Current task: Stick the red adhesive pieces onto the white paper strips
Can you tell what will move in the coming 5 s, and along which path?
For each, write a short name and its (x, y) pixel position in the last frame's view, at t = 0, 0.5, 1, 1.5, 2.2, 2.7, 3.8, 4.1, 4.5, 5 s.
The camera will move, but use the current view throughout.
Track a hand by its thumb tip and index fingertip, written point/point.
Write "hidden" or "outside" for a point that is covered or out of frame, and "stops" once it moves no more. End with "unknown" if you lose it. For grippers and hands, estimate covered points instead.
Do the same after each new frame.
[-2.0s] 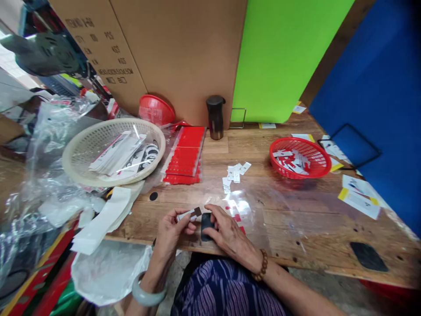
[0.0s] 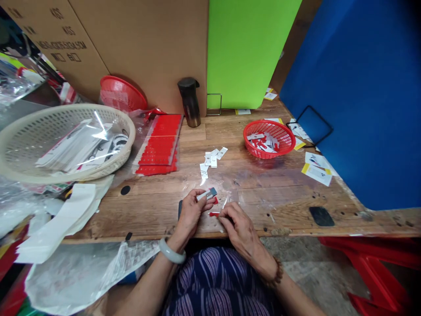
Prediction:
white paper strip: (207, 194) (210, 205) (213, 220) (214, 219) (215, 219) (213, 218) (208, 218) stops
red adhesive piece: (214, 214) (225, 216) (219, 221) (221, 220) (221, 219) (220, 220) (216, 218) stops
left hand: (209, 196)/(206, 192) (212, 206)/(210, 201) (219, 220)/(217, 215) (218, 220)/(217, 215) (219, 219)/(217, 214) (222, 219)/(215, 213) (217, 219)/(210, 213) stops
right hand: (224, 216)/(221, 222) (233, 215)/(235, 220) (227, 219)/(228, 224) (228, 219)/(228, 223) (229, 219)/(228, 223) (227, 219)/(227, 221) (223, 216)/(221, 219) stops

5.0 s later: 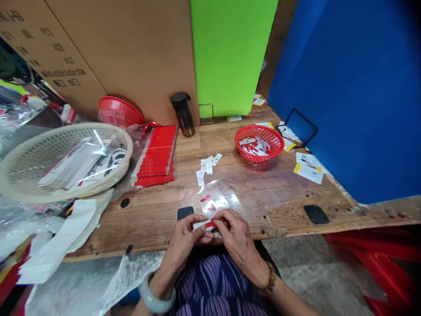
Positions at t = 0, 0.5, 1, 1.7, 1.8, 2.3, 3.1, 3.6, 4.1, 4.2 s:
white paper strip: (204, 226) (201, 219) (196, 210) (200, 202) (200, 201) (199, 199) (227, 164) hidden hidden hidden
red adhesive piece: (210, 225) (207, 218) (204, 207) (208, 201) (207, 200) (206, 197) (233, 168) hidden hidden hidden
left hand: (212, 225)/(207, 220) (207, 219)/(204, 214) (203, 208)/(201, 204) (205, 201)/(203, 199) (205, 200)/(202, 198) (205, 198)/(202, 196) (210, 194)/(207, 190) (216, 205)/(215, 200) (215, 200)/(213, 198) (212, 194)/(213, 194)
right hand: (218, 220)/(215, 226) (214, 213)/(211, 216) (203, 209)/(204, 204) (213, 188)/(207, 199) (213, 189)/(208, 196) (202, 200)/(207, 198) (234, 166)/(238, 172) (218, 158)/(212, 156) (224, 164)/(223, 165) (222, 168)/(221, 170)

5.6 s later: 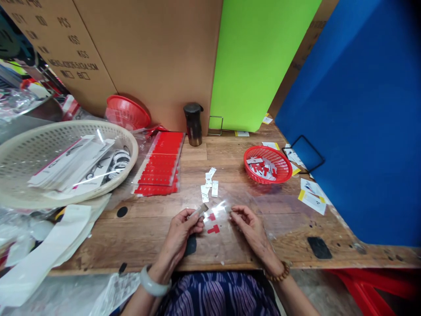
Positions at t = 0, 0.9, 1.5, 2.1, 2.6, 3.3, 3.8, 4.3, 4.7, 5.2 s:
white paper strip: (199, 212) (204, 205) (204, 206) (209, 219) (211, 225) (211, 225) (210, 223) stops
red adhesive piece: (211, 217) (211, 220) (211, 222) (217, 219) (217, 226) (217, 225) stops
clear plastic backing sheet: (218, 225) (219, 216) stops
left hand: (203, 214)/(199, 216) (208, 205)/(205, 203) (207, 208)/(207, 203) (211, 222)/(211, 217) (217, 227)/(215, 222) (215, 224)/(214, 221) (217, 224)/(213, 220) stops
right hand: (232, 214)/(231, 210) (220, 219)/(214, 220) (218, 225)/(218, 230) (223, 218)/(224, 221) (223, 224)/(223, 228) (222, 224)/(223, 227) (221, 225)/(221, 228) (223, 222)/(222, 224) (221, 222)/(220, 224) (220, 220)/(218, 216)

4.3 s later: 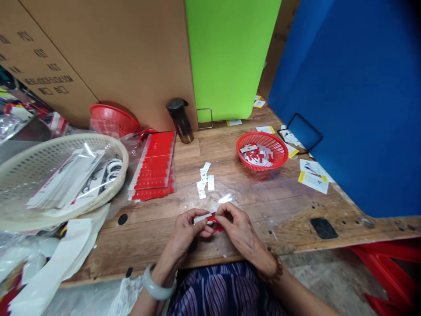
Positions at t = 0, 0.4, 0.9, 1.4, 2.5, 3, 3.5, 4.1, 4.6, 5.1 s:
white paper strip: (211, 183) (211, 183) (211, 183) (211, 183) (211, 186) (209, 193) (213, 215) (210, 220) (201, 207) (201, 205)
red adhesive piece: (218, 227) (218, 227) (218, 227) (218, 227) (218, 227) (218, 227) (218, 227) (218, 227) (218, 227) (207, 221)
left hand: (212, 220)/(208, 215) (211, 222)/(208, 216) (211, 220)/(207, 216) (213, 222)/(211, 219) (207, 203)/(208, 199) (197, 193)/(206, 198) (210, 214)/(207, 211) (209, 222)/(206, 217) (204, 207)/(200, 205) (205, 207)/(200, 204)
right hand: (219, 217)/(218, 219) (218, 217)/(216, 219) (216, 215)/(215, 211) (210, 218)/(214, 221) (214, 185)/(210, 180) (215, 188)/(218, 185) (219, 224)/(218, 211) (220, 222)/(216, 207) (214, 218)/(212, 221) (215, 218)/(209, 222)

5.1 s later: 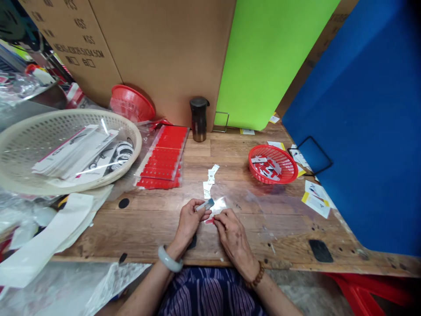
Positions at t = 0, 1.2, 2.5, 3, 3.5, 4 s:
white paper strip: (205, 205) (211, 221) stops
red adhesive piece: (210, 221) (217, 222) stops
left hand: (210, 207)/(205, 203) (216, 224)/(214, 217) (221, 224)/(215, 218) (220, 221)/(214, 217) (220, 224)/(213, 219) (220, 225)/(213, 220)
right hand: (218, 220)/(212, 223) (224, 221)/(226, 224) stops

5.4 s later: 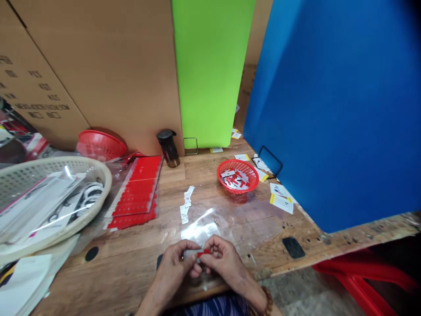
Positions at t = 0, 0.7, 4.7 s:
white paper strip: (195, 255) (213, 240) hidden
red adhesive piece: (204, 253) (217, 236) hidden
clear plastic backing sheet: (203, 233) (203, 233) (142, 179)
left hand: (204, 254)/(200, 251) (191, 248)/(192, 236) (129, 185)/(132, 176)
right hand: (198, 257)/(206, 255) (220, 230)/(226, 233) (202, 253)/(195, 244)

